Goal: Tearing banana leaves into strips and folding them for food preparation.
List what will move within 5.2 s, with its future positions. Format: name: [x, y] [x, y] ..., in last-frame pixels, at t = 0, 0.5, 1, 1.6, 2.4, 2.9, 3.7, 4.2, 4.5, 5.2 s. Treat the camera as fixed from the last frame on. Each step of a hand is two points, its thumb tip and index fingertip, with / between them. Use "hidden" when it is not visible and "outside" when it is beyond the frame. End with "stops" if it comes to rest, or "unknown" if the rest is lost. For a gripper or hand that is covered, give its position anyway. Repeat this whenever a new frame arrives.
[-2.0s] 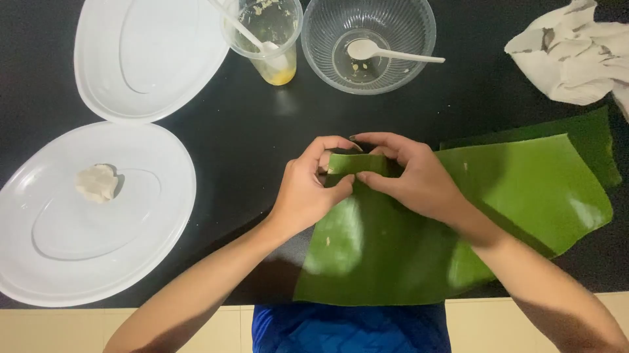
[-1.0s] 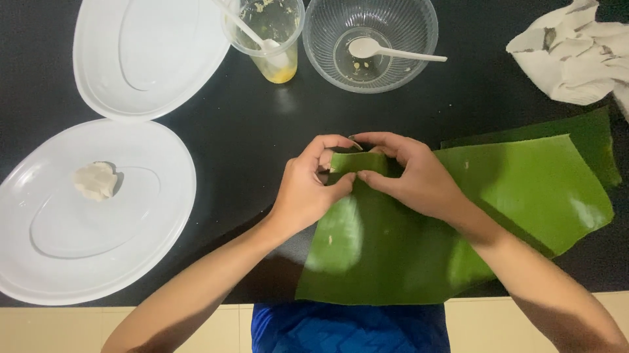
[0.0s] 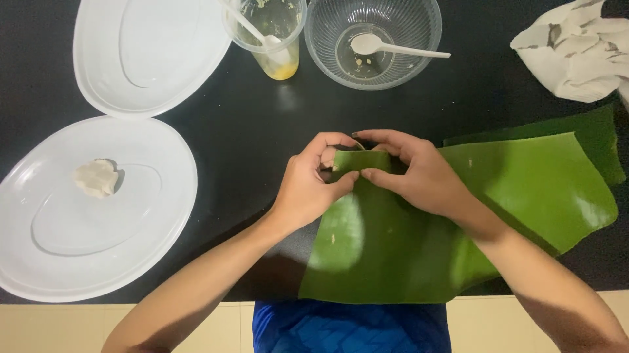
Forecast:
large light green banana leaf: [450, 223] [452, 222] [453, 223] [454, 226] [458, 226] [453, 210] [455, 183] [458, 180] stops
narrow banana leaf strip: hidden hidden hidden hidden hidden hidden [327, 195] [332, 195] [332, 191] [338, 243]
left hand: [351, 176]/[349, 146] [353, 177]/[350, 143] [362, 173]/[354, 139] [352, 162]/[350, 138] [363, 178]/[362, 152] [341, 169]/[337, 135] [334, 167]/[337, 138] [336, 182]/[346, 150] [335, 193]/[346, 164] [322, 221]/[343, 208]
right hand: [367, 174]/[358, 134] [368, 172]/[359, 132] [366, 171]/[358, 137] [366, 165]/[361, 163] [375, 154]/[368, 155] [382, 151]/[375, 126] [352, 200]/[341, 152] [353, 189]/[361, 178] [355, 188]/[356, 173] [357, 189]/[337, 152]

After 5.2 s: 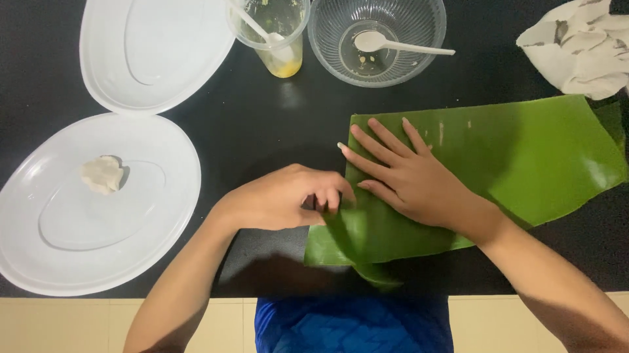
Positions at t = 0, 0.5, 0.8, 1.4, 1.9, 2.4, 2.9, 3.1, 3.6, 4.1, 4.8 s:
narrow banana leaf strip: [344, 240] [307, 262] [220, 313] [330, 136] [350, 169] [366, 177] [369, 176] [369, 176] [358, 163] [345, 183] [347, 183]
left hand: [328, 218]/[349, 206] [312, 247]/[321, 255] [246, 302]/[251, 318] [362, 171]/[356, 156] [322, 139]/[331, 118] [348, 159]/[365, 141] [354, 161]/[371, 142] [358, 163]/[370, 144] [332, 147]/[344, 111] [359, 161]/[376, 158] [338, 142]/[364, 143]
right hand: [363, 187]/[343, 150] [362, 187]/[341, 149] [363, 188]/[342, 149] [351, 187]/[354, 161] [361, 181]/[346, 178] [372, 173]/[344, 168] [383, 168]/[353, 159] [384, 161]/[351, 160] [362, 184]/[344, 168] [364, 198]/[357, 207] [360, 200]/[336, 192]

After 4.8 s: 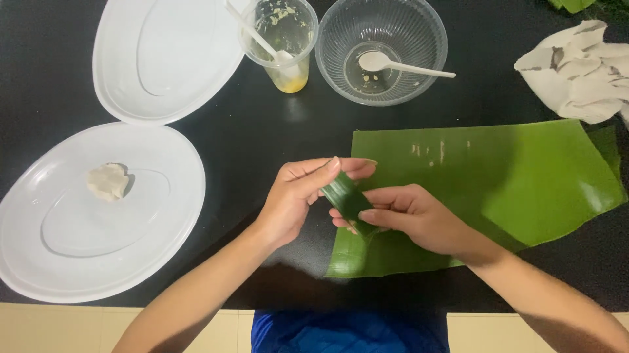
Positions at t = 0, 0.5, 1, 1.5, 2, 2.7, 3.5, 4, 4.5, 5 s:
large light green banana leaf: [474, 194] [474, 194] [474, 194] [474, 194] [474, 194] [474, 194] [474, 194] [474, 194] [474, 194] [416, 218]
narrow banana leaf strip: [347, 198] [339, 204] [357, 188] [354, 195] [362, 191] [362, 188] [367, 195] [367, 196] [368, 195] [347, 199]
left hand: [339, 158]/[365, 159] [279, 119]/[315, 116] [334, 164]/[343, 159] [339, 165]/[344, 162] [340, 165]/[344, 155] [336, 164]/[341, 152] [355, 176]/[353, 140] [355, 177]/[352, 145] [348, 167]/[360, 156] [341, 161]/[354, 166]
right hand: [359, 214]/[336, 206] [357, 221]/[334, 208] [366, 203]/[344, 192] [363, 209]/[342, 198] [374, 201]/[350, 189] [377, 197]/[354, 183] [363, 192]/[347, 174] [370, 189]/[355, 162] [401, 159]/[380, 154] [416, 190]/[399, 160]

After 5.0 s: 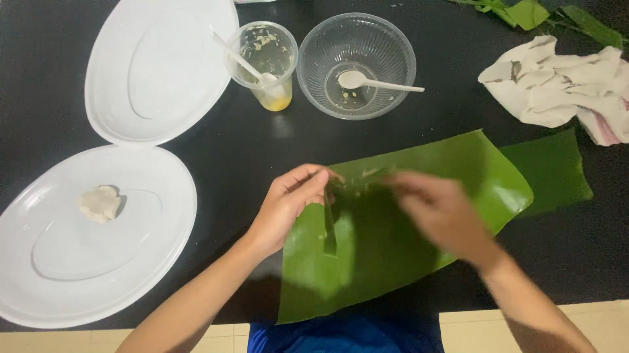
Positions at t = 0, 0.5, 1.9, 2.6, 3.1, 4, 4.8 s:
large light green banana leaf: [398, 220] [379, 211] stops
narrow banana leaf strip: [332, 206] [321, 200] [332, 215] [339, 193] [337, 190] [340, 187] [337, 193]
dark green banana leaf piece: [541, 172] [544, 196] [552, 203] stops
left hand: [325, 170]/[338, 174] [319, 167]/[319, 178] [338, 191]/[353, 182] [339, 204]/[315, 219] [334, 200]/[331, 197] [335, 190]/[335, 199] [325, 201]/[330, 203]
right hand: [397, 194]/[379, 167] [520, 199]/[526, 159] [417, 248]/[403, 146] [355, 205]/[350, 179] [348, 191]/[340, 196] [352, 188]/[341, 190] [347, 195]/[341, 210]

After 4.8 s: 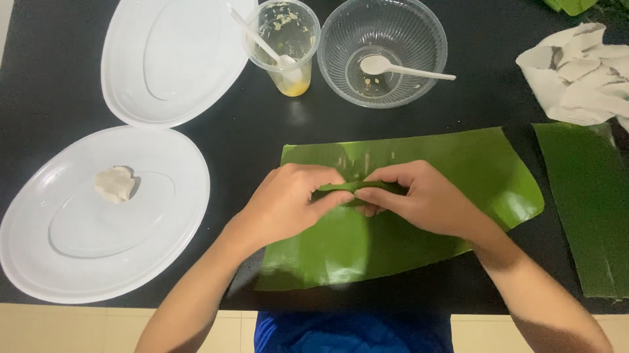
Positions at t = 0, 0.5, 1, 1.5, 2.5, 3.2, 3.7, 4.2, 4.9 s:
right hand: [364, 190]/[357, 204] [357, 191]/[350, 205] [358, 183]/[344, 198] [359, 190]/[349, 204] [355, 188]/[346, 202] [359, 189]/[350, 199] [354, 195]/[352, 209] [359, 190]/[355, 205] [358, 196]/[363, 210]

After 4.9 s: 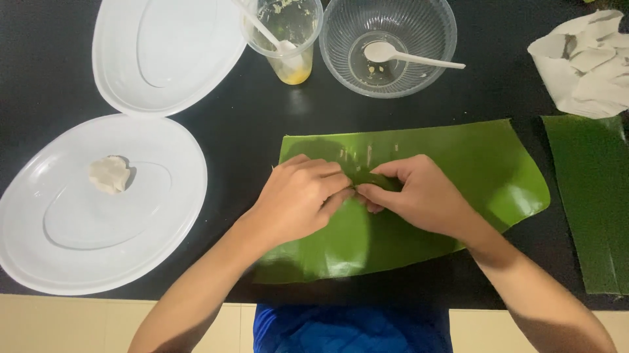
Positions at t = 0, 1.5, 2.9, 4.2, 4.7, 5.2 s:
large light green banana leaf: [401, 199] [401, 199] [401, 199] [443, 195] [460, 212] [475, 217]
narrow banana leaf strip: [358, 180] [354, 182] [345, 187] [185, 118] [135, 46] [181, 279]
empty white oval plate: [173, 32] [173, 32] [173, 32] [170, 23] outside [195, 101]
left hand: [344, 187]/[347, 193] [342, 184]/[343, 185] [350, 160]/[331, 138] [208, 118]/[207, 113] [106, 51]/[104, 51] [157, 295]/[156, 272]
right hand: [360, 189]/[365, 205] [363, 181]/[353, 186] [344, 191]/[348, 160] [386, 167]/[382, 145] [399, 189]/[395, 161] [419, 199]/[413, 177]

